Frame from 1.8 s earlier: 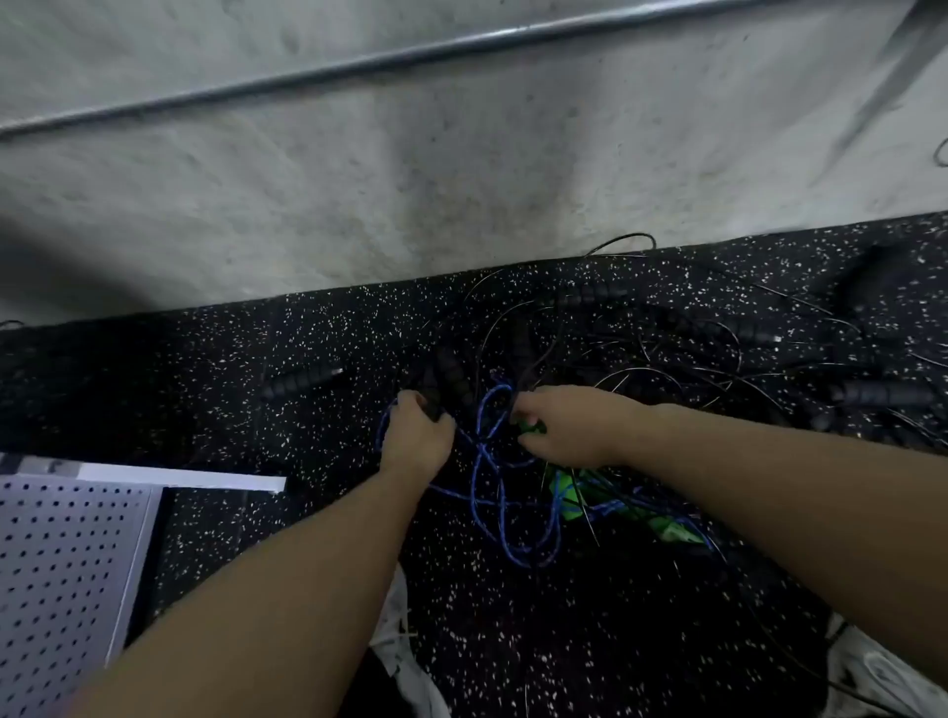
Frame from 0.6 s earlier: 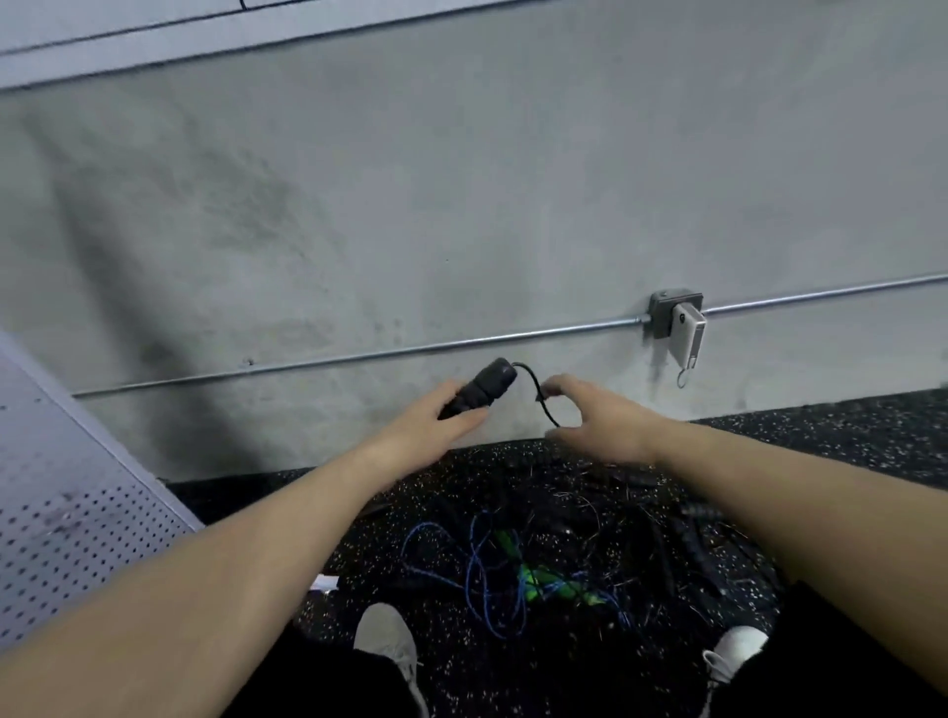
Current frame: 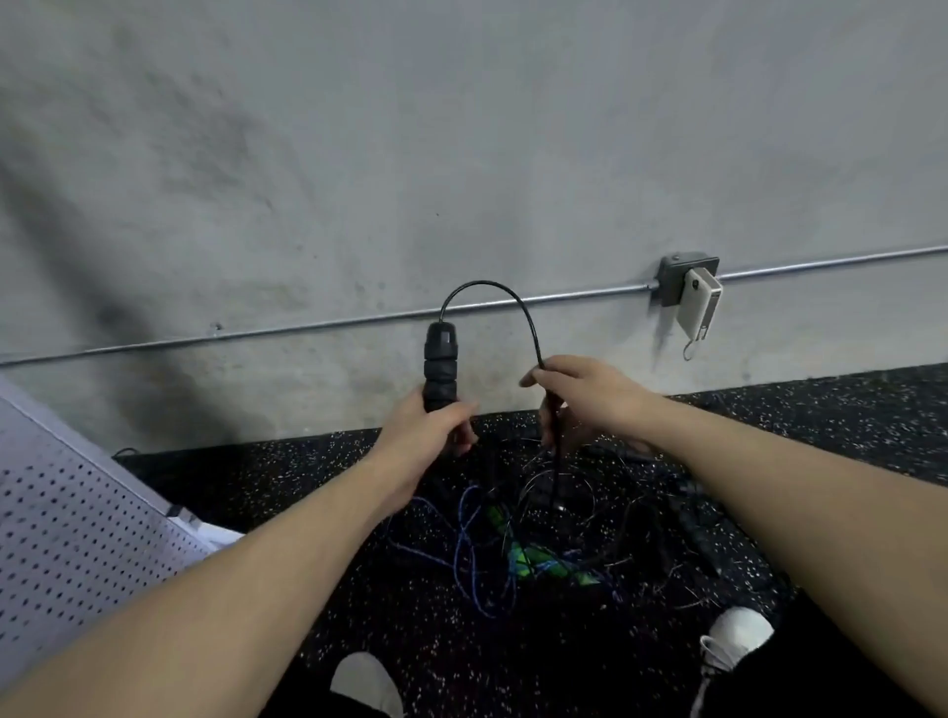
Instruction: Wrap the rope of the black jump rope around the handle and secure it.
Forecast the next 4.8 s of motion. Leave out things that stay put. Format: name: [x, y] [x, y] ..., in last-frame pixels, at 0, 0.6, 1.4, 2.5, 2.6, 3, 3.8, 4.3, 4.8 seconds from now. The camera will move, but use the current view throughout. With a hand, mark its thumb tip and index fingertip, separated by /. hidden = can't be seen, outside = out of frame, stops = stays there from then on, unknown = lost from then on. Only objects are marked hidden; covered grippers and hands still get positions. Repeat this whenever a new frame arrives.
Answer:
black jump rope with foam handles: [440, 379] [516, 370] [420, 366] [408, 345] [410, 349] [497, 353] [425, 355] [494, 376] [418, 361]
left hand: [480, 404]/[470, 403] [551, 381]/[542, 385] [436, 384]/[419, 387] [433, 346]/[429, 351] [432, 350]/[428, 355] [522, 365]/[516, 360] [449, 360]/[437, 361] [517, 391]/[503, 381] [441, 362]/[431, 369]
right hand: [535, 372]/[519, 387] [574, 317]/[548, 333] [552, 398]/[552, 417] [576, 410]/[579, 432] [571, 389]/[562, 406] [535, 360]/[536, 384] [576, 364]/[569, 383] [529, 381]/[555, 409] [577, 394]/[575, 411]

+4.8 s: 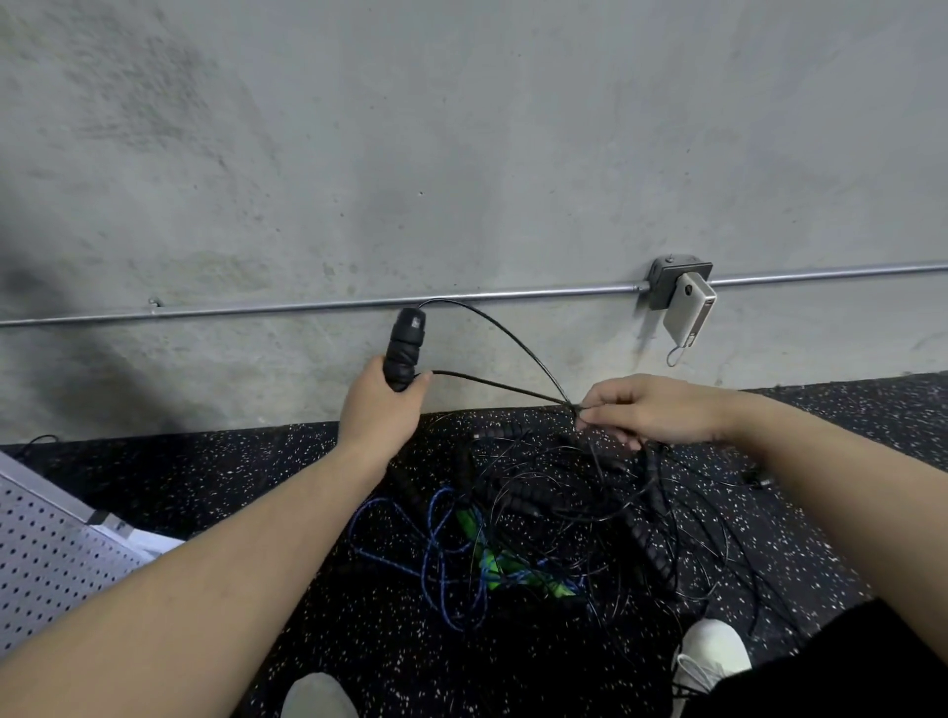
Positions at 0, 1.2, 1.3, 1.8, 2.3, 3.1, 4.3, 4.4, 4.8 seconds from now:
black jump rope with foam handles: [401, 363] [392, 372] [407, 372] [473, 362] [378, 366] [430, 337] [457, 344] [444, 347] [483, 356]
left hand: [426, 365]/[414, 371] [422, 375]/[415, 381] [437, 377]/[430, 379] [517, 375]/[504, 371] [408, 378]/[396, 380] [466, 355]/[450, 349] [500, 360]/[480, 352] [486, 356]/[466, 354] [526, 368]/[507, 359]
right hand: [579, 409]/[575, 427] [557, 389]/[574, 416] [546, 389]/[569, 416] [548, 357]/[573, 377] [568, 393]/[570, 403] [557, 408]/[593, 440] [585, 448]/[602, 459] [595, 445]/[597, 461] [566, 379]/[553, 400]

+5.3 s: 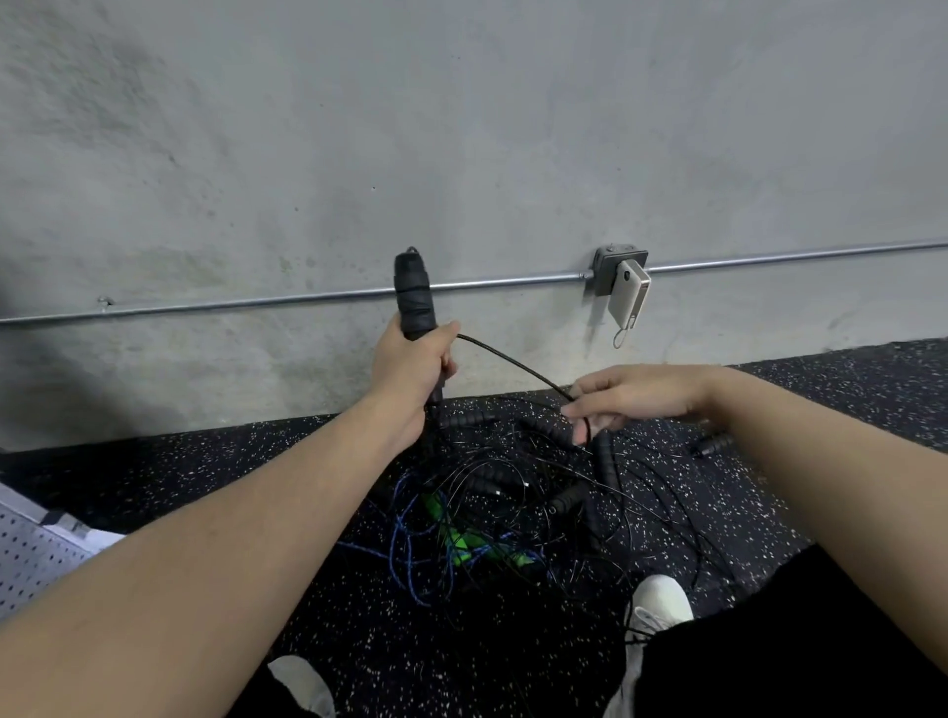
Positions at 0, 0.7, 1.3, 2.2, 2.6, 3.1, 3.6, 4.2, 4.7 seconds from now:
black jump rope with foam handles: [418, 317] [539, 339] [587, 366] [565, 346] [579, 332] [458, 319] [550, 365] [548, 353] [481, 320]
left hand: [454, 327]/[439, 326] [569, 354]/[557, 344] [609, 387]/[597, 371] [579, 360]/[568, 350] [611, 342]/[599, 335] [483, 325]/[469, 327] [592, 397]/[577, 367] [597, 384]/[577, 365] [528, 328]/[510, 319]
right hand: [561, 409]/[573, 427] [617, 368]/[626, 398] [702, 392]/[685, 410] [713, 373]/[685, 382] [673, 378]/[688, 413] [643, 386]/[637, 407] [618, 303]/[614, 313] [632, 273]/[584, 299] [548, 387]/[542, 406]

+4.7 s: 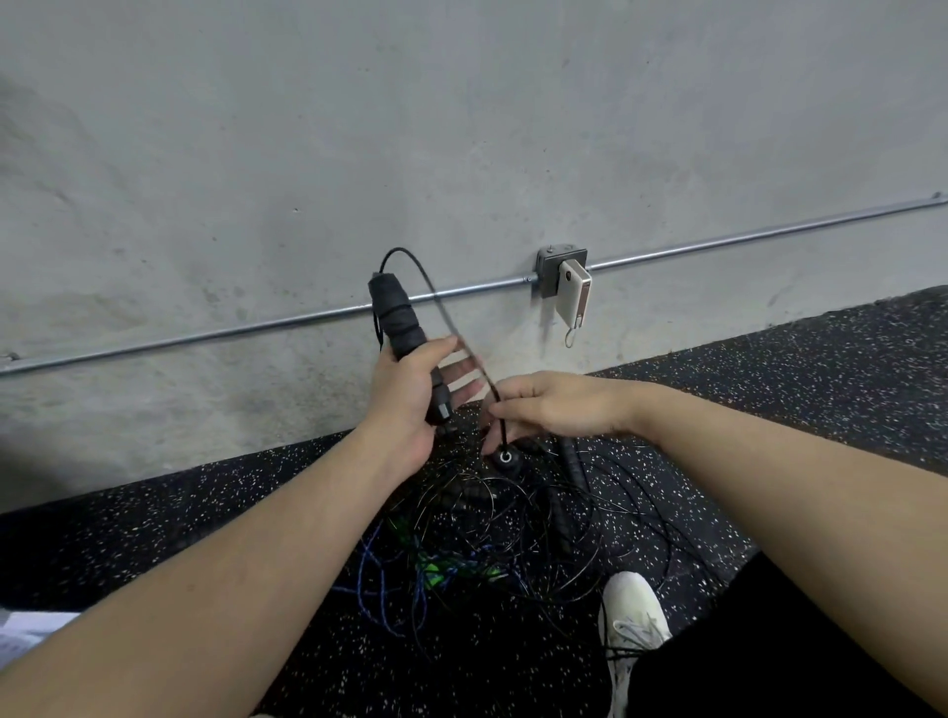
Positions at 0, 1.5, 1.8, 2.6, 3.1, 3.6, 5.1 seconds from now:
black jump rope with foam handles: [410, 343] [405, 401] [392, 409] [378, 420] [400, 409] [349, 359] [334, 325]
left hand: [461, 346]/[442, 339] [432, 410]/[432, 395] [418, 409]/[430, 399] [366, 404]/[418, 412] [382, 421]/[413, 405] [353, 372]/[345, 337] [353, 336]/[377, 338]
right hand: [487, 406]/[483, 426] [417, 342]/[435, 382] [404, 348]/[420, 382] [411, 330]/[458, 352] [431, 323]/[482, 349] [432, 328]/[415, 332] [433, 389]/[453, 420]

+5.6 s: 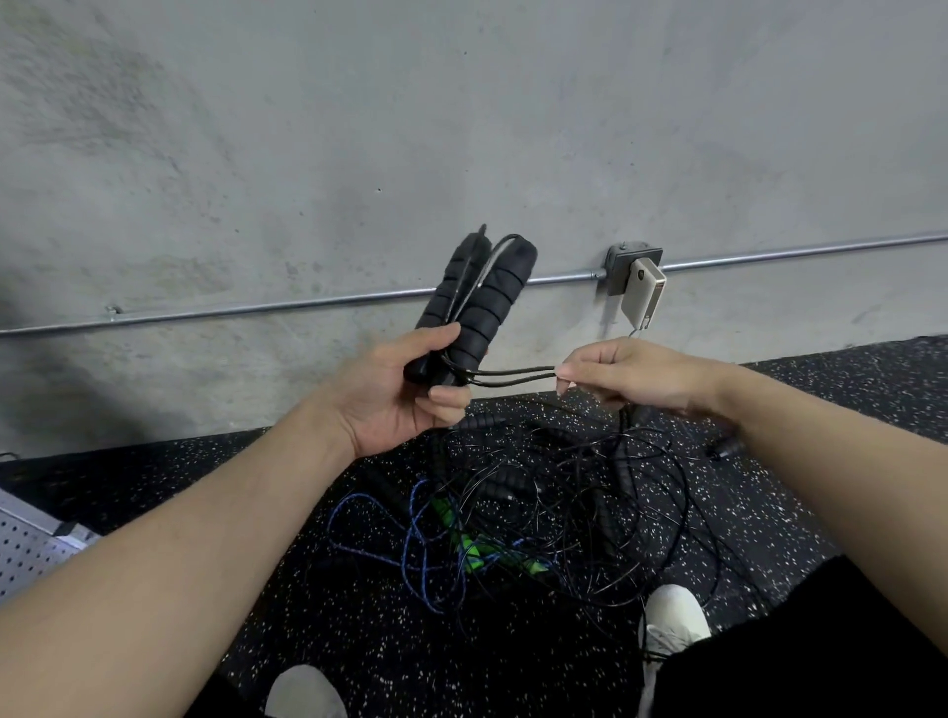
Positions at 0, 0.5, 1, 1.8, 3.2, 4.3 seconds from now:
black jump rope with foam handles: [472, 308] [538, 436] [497, 466] [441, 423] [467, 326] [528, 467]
left hand: [473, 344]/[487, 344] [508, 486]/[529, 440] [480, 500]/[479, 454] [441, 452]/[424, 429] [445, 322]/[449, 340] [509, 440]/[503, 438]
right hand: [557, 369]/[560, 399] [560, 400]/[562, 407] [468, 428]/[485, 431] [456, 415]/[474, 440] [468, 380]/[481, 403] [506, 419]/[510, 412]

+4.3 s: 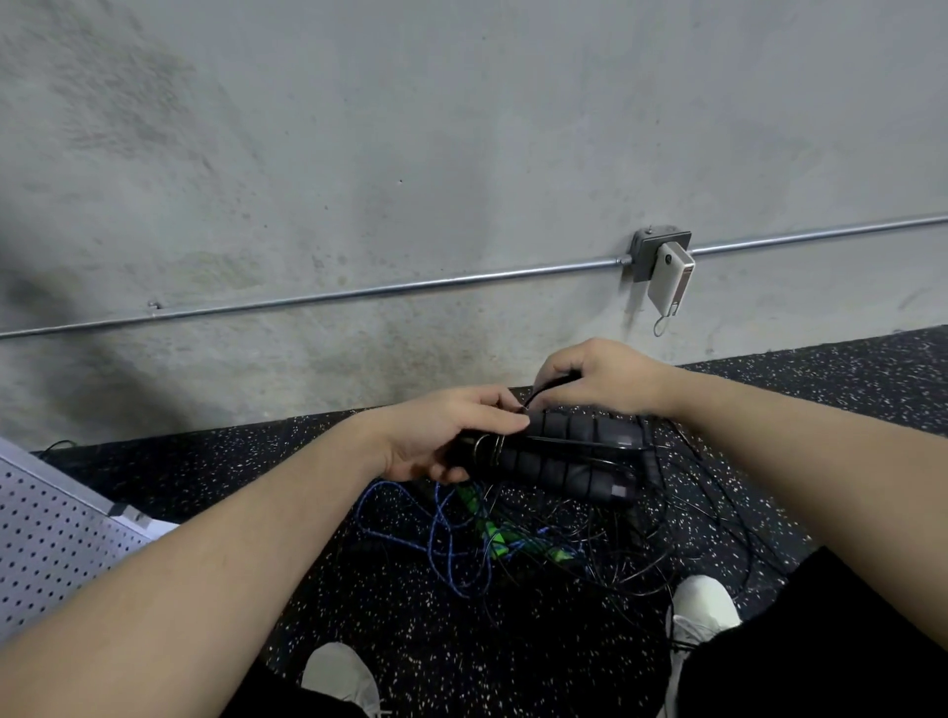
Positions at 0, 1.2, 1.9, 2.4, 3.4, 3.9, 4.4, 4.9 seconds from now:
black jump rope with foam handles: [551, 453] [484, 336] [487, 311] [455, 301] [511, 430] [487, 359] [440, 319] [484, 329]
left hand: [531, 426]/[526, 424] [468, 348]/[470, 306] [464, 314]/[486, 332] [432, 310]/[456, 324] [526, 397]/[523, 375] [487, 340]/[490, 327] [423, 303]/[425, 300] [472, 323]/[478, 316]
right hand: [529, 406]/[533, 399] [515, 357]/[503, 369] [509, 353]/[495, 340] [523, 364]/[523, 396] [535, 387]/[538, 381] [543, 399]/[547, 397] [550, 357]/[536, 355] [534, 389]/[525, 366]

